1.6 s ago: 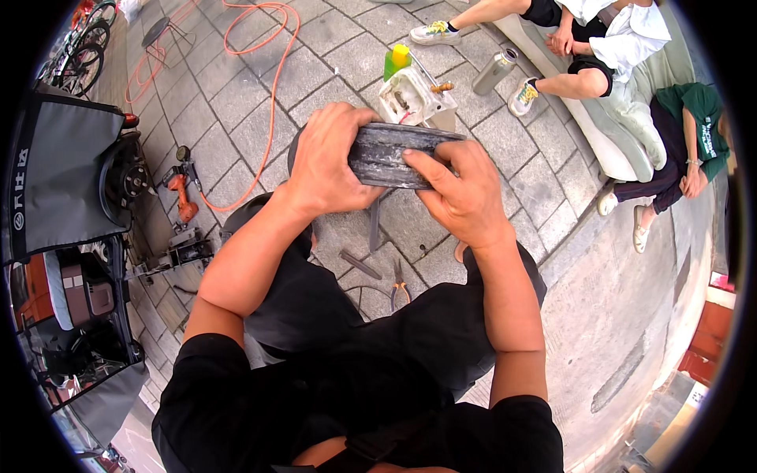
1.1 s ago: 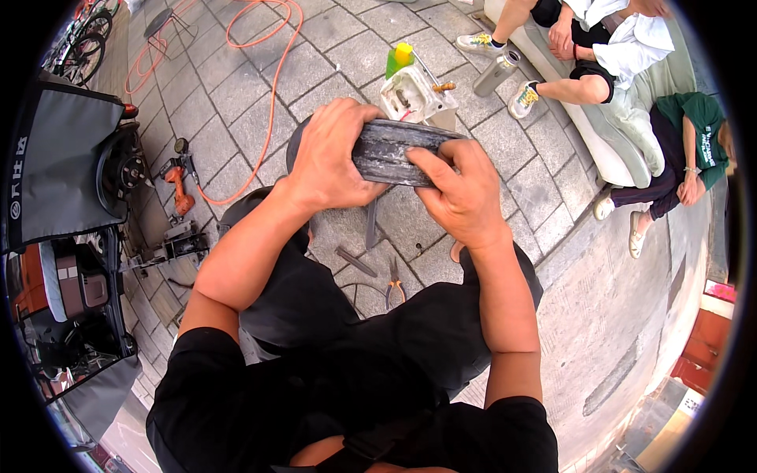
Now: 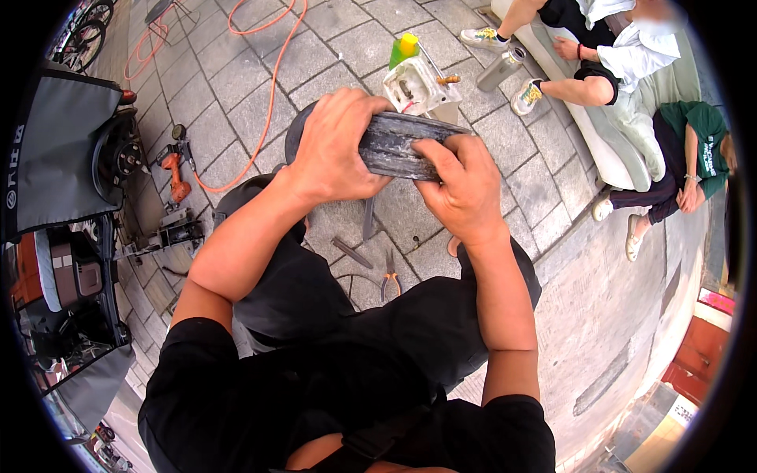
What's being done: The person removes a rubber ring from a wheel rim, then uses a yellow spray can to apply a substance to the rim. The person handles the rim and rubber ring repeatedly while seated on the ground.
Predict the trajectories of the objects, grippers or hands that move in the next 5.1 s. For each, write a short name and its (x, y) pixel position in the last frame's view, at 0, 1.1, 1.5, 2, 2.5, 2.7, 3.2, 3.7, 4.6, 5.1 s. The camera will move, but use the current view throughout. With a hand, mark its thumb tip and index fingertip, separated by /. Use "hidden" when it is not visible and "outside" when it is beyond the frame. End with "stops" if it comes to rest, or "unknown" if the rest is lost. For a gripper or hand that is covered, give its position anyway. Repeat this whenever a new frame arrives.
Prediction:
right hand: (426, 176)/(422, 146) (432, 177)/(430, 149) (424, 181)/(420, 153) (421, 180)/(424, 154) (432, 184)/(426, 153) (435, 182)/(433, 149) (433, 185)/(431, 156) (436, 178)/(447, 153) (433, 181)/(436, 157) (437, 176)/(442, 155)

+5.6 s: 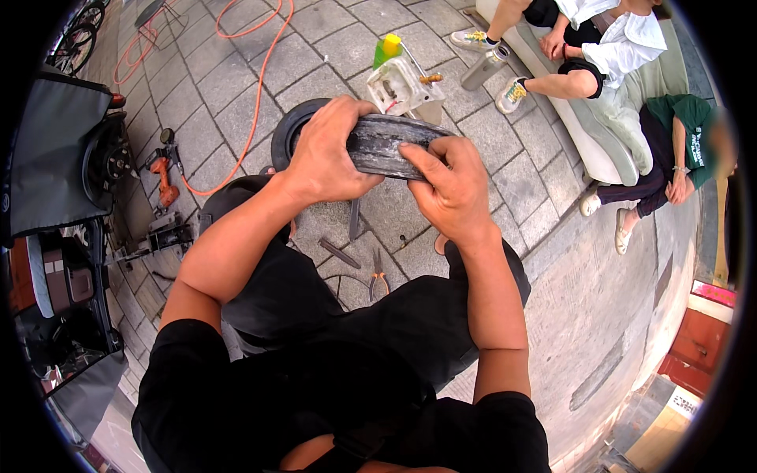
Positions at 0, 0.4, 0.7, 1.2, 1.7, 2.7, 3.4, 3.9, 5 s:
black metal wheel rim: (397, 147) (392, 145) (394, 138) (391, 137) (388, 143) (395, 157) (397, 160) (400, 163) (389, 180)
left hand: (380, 160)/(377, 113) (373, 164)/(369, 112) (372, 157)/(365, 105) (367, 156)/(362, 105) (367, 157)/(356, 105) (368, 165)/(378, 119) (371, 166)/(379, 123) (376, 169)/(381, 123) (367, 182)/(393, 148)
right hand: (418, 176)/(406, 147) (418, 178)/(406, 148) (426, 172)/(437, 145) (433, 172)/(430, 144) (409, 173)/(422, 148) (425, 164)/(432, 139) (421, 165)/(428, 143) (420, 170)/(427, 148) (407, 190)/(411, 171)

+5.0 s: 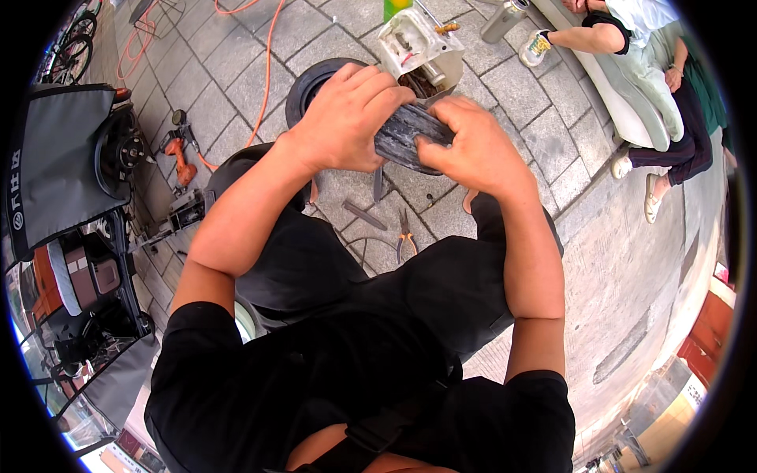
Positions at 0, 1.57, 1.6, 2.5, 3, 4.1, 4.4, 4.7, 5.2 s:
black metal wheel rim: (408, 134) (446, 60) (449, 62) (446, 72) (445, 74) (457, 74) (459, 75) (463, 73) (467, 71)
left hand: (385, 136)/(410, 98) (388, 63)/(398, 65) (392, 64)/(400, 65) (396, 58)/(394, 57) (403, 62)/(402, 59) (409, 77)/(408, 68) (411, 75)/(410, 68) stops
right hand: (429, 143)/(432, 123) (503, 55)/(522, 37) (500, 57)/(522, 37) (478, 88)/(519, 36) (456, 101)/(507, 34) (519, 57)/(514, 30) (521, 56)/(515, 31) (546, 51)/(531, 34) (549, 52)/(538, 38)

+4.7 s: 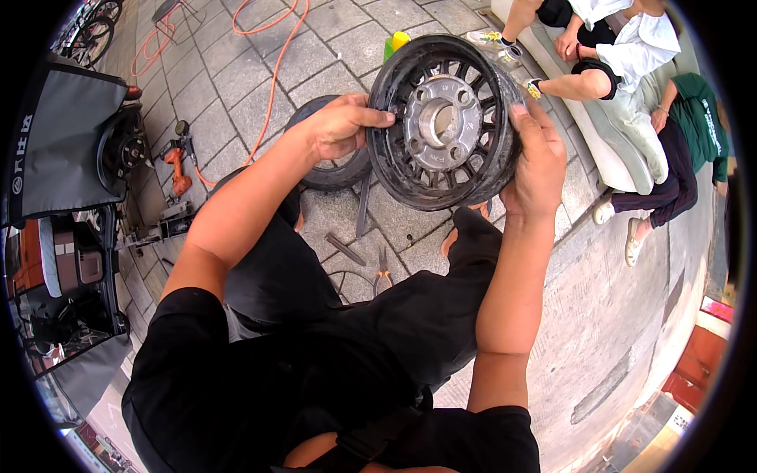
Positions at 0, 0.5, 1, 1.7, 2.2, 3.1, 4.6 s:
black metal wheel rim: (442, 122) (447, 120) (440, 121) (418, 144) (400, 70) (411, 60) (371, 68)
left hand: (393, 118)/(400, 112) (392, 120)/(401, 112) (388, 114)/(401, 104) (378, 129)/(389, 69) (317, 58)/(331, 37) (356, 91)/(318, 30) (276, 82)/(278, 37)
right hand: (519, 102)/(509, 86) (522, 104)/(516, 90) (516, 110)/(509, 84) (474, 106)/(456, 88) (370, 154)/(381, 123) (353, 130)/(356, 112) (343, 146)/(350, 107)

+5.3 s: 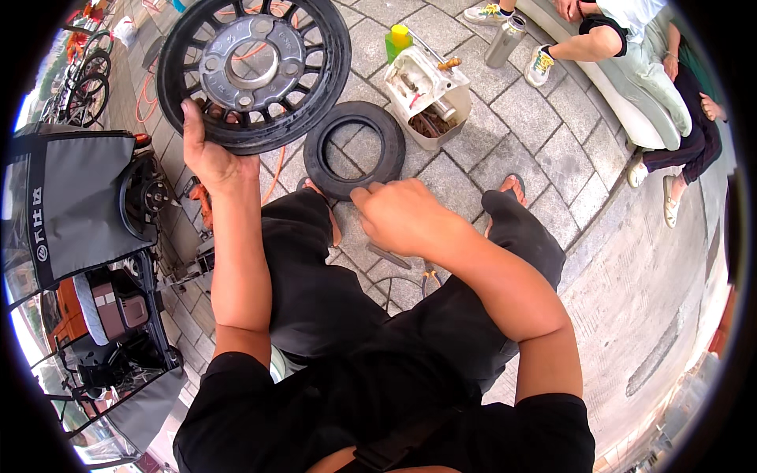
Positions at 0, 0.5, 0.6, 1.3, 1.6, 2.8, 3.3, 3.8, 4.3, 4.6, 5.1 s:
black metal wheel rim: (252, 65) (216, 77) (212, 77) (200, 55) (202, 46) (161, 123) (154, 139) (159, 123) (165, 106) (162, 102) (172, 88)
left hand: (182, 106)/(200, 102) (174, 121)/(189, 101) (177, 119)/(191, 99) (184, 101)/(206, 67) (205, 79)/(220, 61) (201, 107)/(216, 91) (191, 117)/(202, 104) (179, 123)/(206, 106) (184, 123)/(201, 112) (184, 122)/(202, 111) (194, 104)/(220, 91)
right hand: (369, 218)/(368, 201) (391, 232)/(384, 226) (394, 233)/(385, 227) (402, 244)/(399, 234) (401, 243)/(395, 231) (430, 247)/(436, 234) (417, 228)/(424, 223) (441, 160)/(446, 157) (410, 110)/(411, 100) (404, 94)/(408, 77) (412, 123)/(420, 118)

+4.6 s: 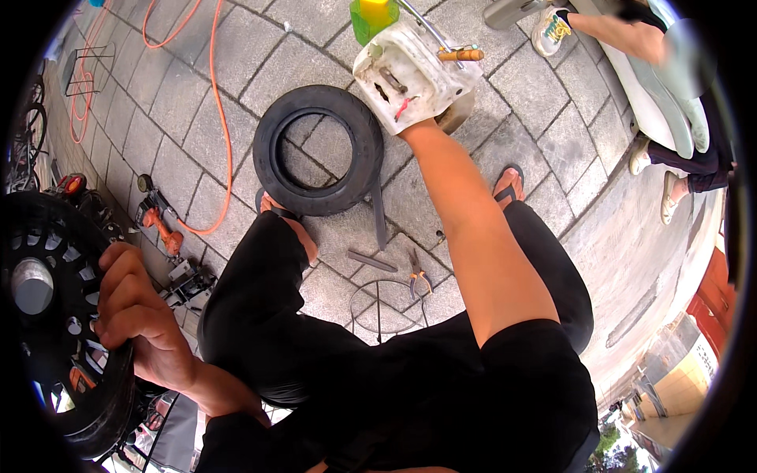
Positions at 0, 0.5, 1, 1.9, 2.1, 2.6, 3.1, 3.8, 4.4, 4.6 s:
black metal wheel rim: (59, 317) (56, 319) (90, 206) (136, 290) (133, 302) (127, 342) (151, 360) outside outside outside
rusty flat metal file: hidden hidden (476, 211) (299, 434) (277, 431) (364, 449) (415, 440) (461, 434) (454, 336) (452, 349)
left hand: (96, 323)/(101, 267) (91, 322)/(103, 256) (160, 274)/(165, 213) (209, 318)/(220, 293) (211, 329)/(225, 306) (242, 363)/(213, 335) (274, 368)/(240, 341) (311, 422)/(299, 423) (303, 438)/(204, 437) (297, 438)/(199, 442)
right hand: (380, 79)/(385, 52) (389, 106)/(398, 95) (540, 206)/(535, 184) (324, 446)/(346, 415) (304, 449)/(328, 414) (386, 444)/(356, 459) (437, 427)/(403, 453) (486, 424)/(447, 446) (452, 341)/(425, 324) (456, 371)/(450, 340)

